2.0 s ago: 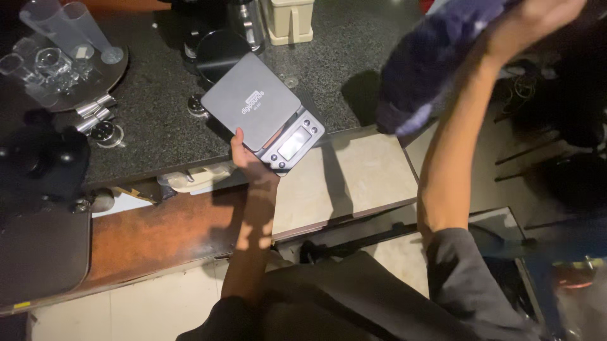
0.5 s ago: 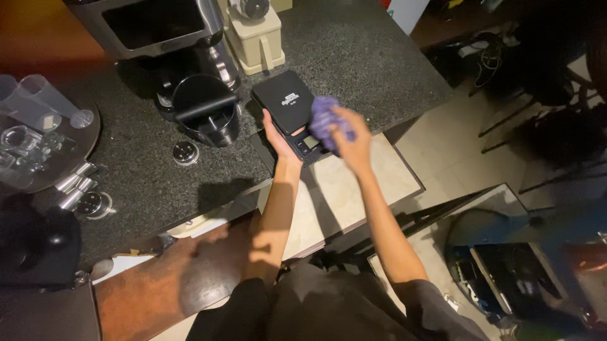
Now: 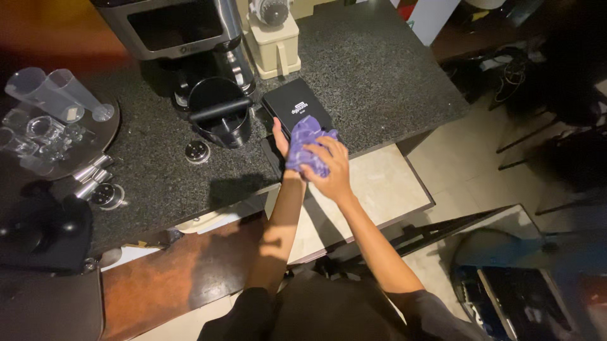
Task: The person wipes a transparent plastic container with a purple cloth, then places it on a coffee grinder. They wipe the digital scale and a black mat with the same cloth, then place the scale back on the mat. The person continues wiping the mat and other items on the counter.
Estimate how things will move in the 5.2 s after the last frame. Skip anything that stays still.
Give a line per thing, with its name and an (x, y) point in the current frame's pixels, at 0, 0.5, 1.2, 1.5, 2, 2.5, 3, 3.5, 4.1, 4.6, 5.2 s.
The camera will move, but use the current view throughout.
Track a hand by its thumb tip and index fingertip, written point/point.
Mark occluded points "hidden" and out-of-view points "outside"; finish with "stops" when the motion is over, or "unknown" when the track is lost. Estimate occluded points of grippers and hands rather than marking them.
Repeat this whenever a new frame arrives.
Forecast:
purple checked cloth: (308, 147) (310, 151) (328, 136) (305, 156) (325, 139) (331, 128) (303, 149) (326, 115) (301, 137) (291, 107) (296, 103)
left hand: (273, 117)/(297, 107) (271, 127)/(298, 119) (274, 120)/(295, 106) (273, 119)/(301, 113) (271, 123)/(293, 108) (270, 127)/(294, 112) (290, 142)/(284, 121) (272, 124)/(298, 108) (275, 129)/(308, 119) (289, 124)/(305, 111) (293, 128)/(305, 113)
right hand: (304, 166)/(309, 146) (304, 172)/(308, 157) (321, 155)/(329, 141) (300, 183)/(305, 163) (318, 157)/(325, 141) (328, 135)/(333, 124) (295, 168)/(304, 147) (329, 115)/(333, 112) (292, 158)/(291, 133) (275, 121)/(275, 93) (278, 125)/(276, 98)

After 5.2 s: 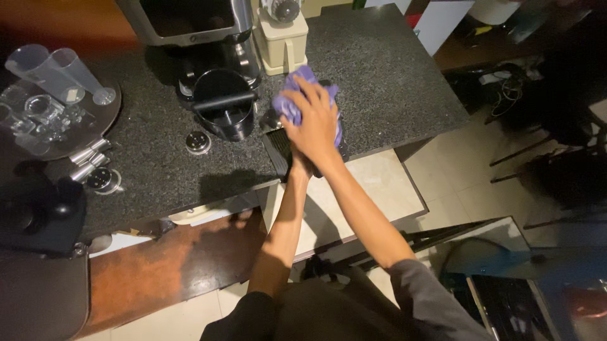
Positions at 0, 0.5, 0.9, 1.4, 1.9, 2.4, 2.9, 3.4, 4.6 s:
black digital scale: (312, 121) (317, 129) (320, 131) (318, 134) (325, 132) (321, 130) (318, 127) (311, 125) (323, 131)
purple checked cloth: (303, 99) (290, 97) (317, 86) (304, 108) (325, 91) (342, 115) (341, 111) (309, 124) (325, 89)
left hand: (296, 126)/(309, 112) (287, 123)/(299, 109) (292, 119)/(311, 113) (287, 127)/(303, 111) (298, 120)/(318, 121) (295, 120)/(314, 117) (291, 120)/(311, 115) (295, 130)/(307, 116) (299, 121)/(317, 118)
right hand: (284, 121)/(285, 93) (279, 116)/(274, 89) (313, 93)/(315, 75) (293, 133)/(291, 108) (322, 92)/(328, 75) (339, 115)/(344, 108) (338, 114)/(341, 108) (298, 140)/(293, 113) (316, 86)/(324, 74)

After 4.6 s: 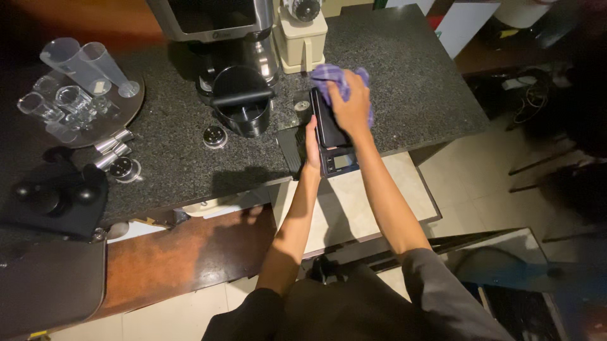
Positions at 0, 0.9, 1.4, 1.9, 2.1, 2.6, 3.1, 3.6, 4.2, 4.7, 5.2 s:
black digital scale: (335, 130) (331, 129) (325, 128) (326, 133) (327, 128) (303, 136) (301, 145) (290, 146) (267, 137) (264, 136) (268, 133)
purple checked cloth: (339, 87) (318, 102) (346, 119) (315, 104) (334, 81) (300, 144) (318, 104) (298, 159) (301, 183) (308, 161) (290, 178)
left hand: (312, 118)/(329, 116) (307, 122)/(325, 111) (300, 115)/(325, 108) (305, 129)/(322, 116) (302, 125)/(321, 117) (282, 141)/(300, 129) (271, 146)/(297, 129) (266, 155)/(287, 141) (236, 144)/(264, 125) (234, 147)/(258, 127) (255, 158)/(293, 152)
right hand: (330, 83)/(338, 73) (310, 117)/(308, 93) (342, 127)/(351, 111) (314, 122)/(309, 94) (334, 91)/(332, 78) (294, 168)/(287, 137) (320, 111)/(315, 96) (293, 179)/(286, 150) (293, 205)/(299, 173) (305, 176)/(306, 151) (279, 198)/(277, 176)

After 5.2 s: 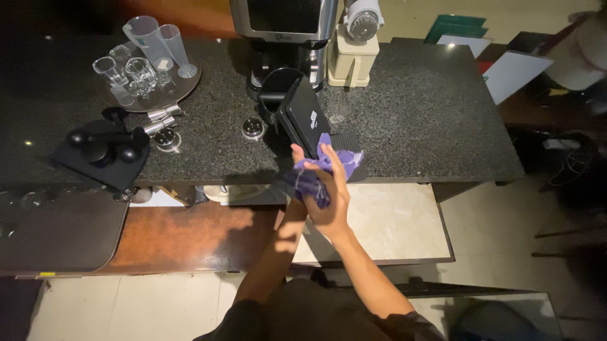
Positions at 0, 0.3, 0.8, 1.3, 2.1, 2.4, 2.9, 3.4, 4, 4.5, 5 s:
black digital scale: (307, 131) (313, 134) (325, 159) (297, 144) (307, 132) (323, 131) (324, 144) (312, 159) (300, 155) (294, 164) (289, 163)
purple checked cloth: (321, 172) (328, 161) (337, 125) (322, 144) (332, 177) (355, 164) (355, 172) (350, 178) (315, 187) (323, 191) (324, 193)
left hand: (289, 150)/(325, 153) (309, 156)/(331, 149) (320, 179)/(324, 147) (274, 160)/(301, 142) (300, 145)/(285, 116) (301, 151)/(286, 121) (304, 154)/(290, 127) (291, 164)/(312, 159) (276, 168)/(304, 167) (275, 179)/(307, 168) (285, 182)/(304, 175)
right hand: (306, 189)/(310, 167) (308, 178)/(318, 155) (341, 134)/(325, 112) (321, 151)/(318, 130) (316, 177)/(332, 158) (345, 155)/(362, 139) (355, 157)/(355, 145) (348, 162)/(350, 150) (302, 208)/(306, 182) (309, 212)/(319, 182) (314, 205)/(321, 183)

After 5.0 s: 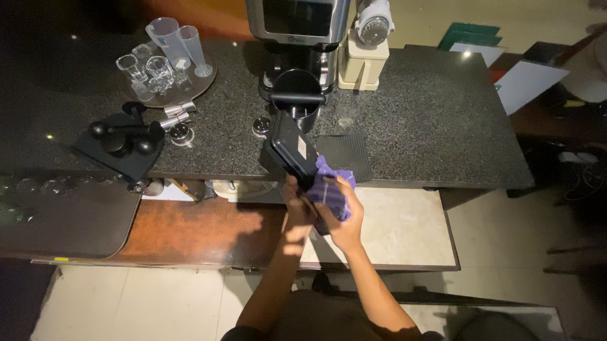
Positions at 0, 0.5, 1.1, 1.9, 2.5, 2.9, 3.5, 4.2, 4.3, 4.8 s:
black digital scale: (297, 161) (297, 162) (301, 164) (303, 129) (308, 137) (304, 132) (303, 170) (298, 201) (299, 197) (301, 216)
purple checked cloth: (330, 190) (319, 204) (334, 177) (326, 142) (327, 121) (304, 147) (326, 165) (313, 202) (304, 211) (321, 195)
left hand: (293, 179)/(311, 174) (293, 198)/(316, 180) (274, 175)/(298, 155) (275, 133)/(308, 120) (284, 142)/(313, 129) (296, 156)/(310, 142) (282, 172)/(304, 169) (281, 213)/(307, 200) stops
right hand: (319, 202)/(328, 181) (307, 223)/(316, 197) (325, 189)/(332, 169) (309, 160)/(317, 134) (319, 132)/(323, 110) (290, 173)/(290, 143) (314, 179)/(319, 156) (301, 222)/(313, 187) (291, 230)/(297, 200) (306, 207)/(309, 182)

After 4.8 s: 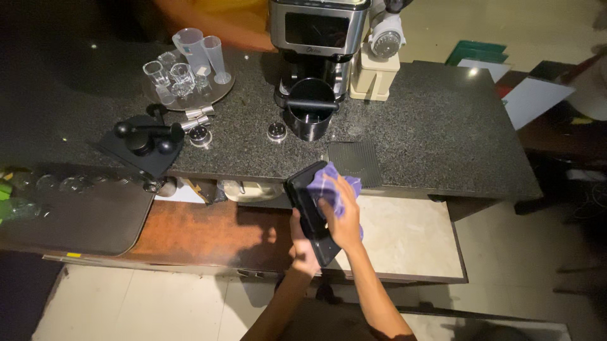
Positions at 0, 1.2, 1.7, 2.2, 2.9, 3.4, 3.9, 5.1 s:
black digital scale: (314, 213) (321, 219) (304, 200) (311, 209) (290, 171) (288, 172) (302, 169) (300, 166)
purple checked cloth: (335, 192) (316, 177) (311, 204) (317, 161) (310, 213) (328, 188) (303, 196) (318, 200)
left hand: (294, 212)/(317, 199) (300, 212)/(320, 203) (289, 209)/(312, 196) (286, 207)/(314, 195) (260, 181)/(288, 168) (261, 183)/(290, 171) (312, 183)/(290, 178) (299, 177)/(303, 155)
right hand: (320, 203)/(325, 179) (308, 194)/(309, 169) (288, 224)/(297, 196) (309, 177)/(311, 154) (293, 239)/(299, 219) (318, 211)/(321, 187) (286, 236)/(284, 201) (305, 217)/(319, 190)

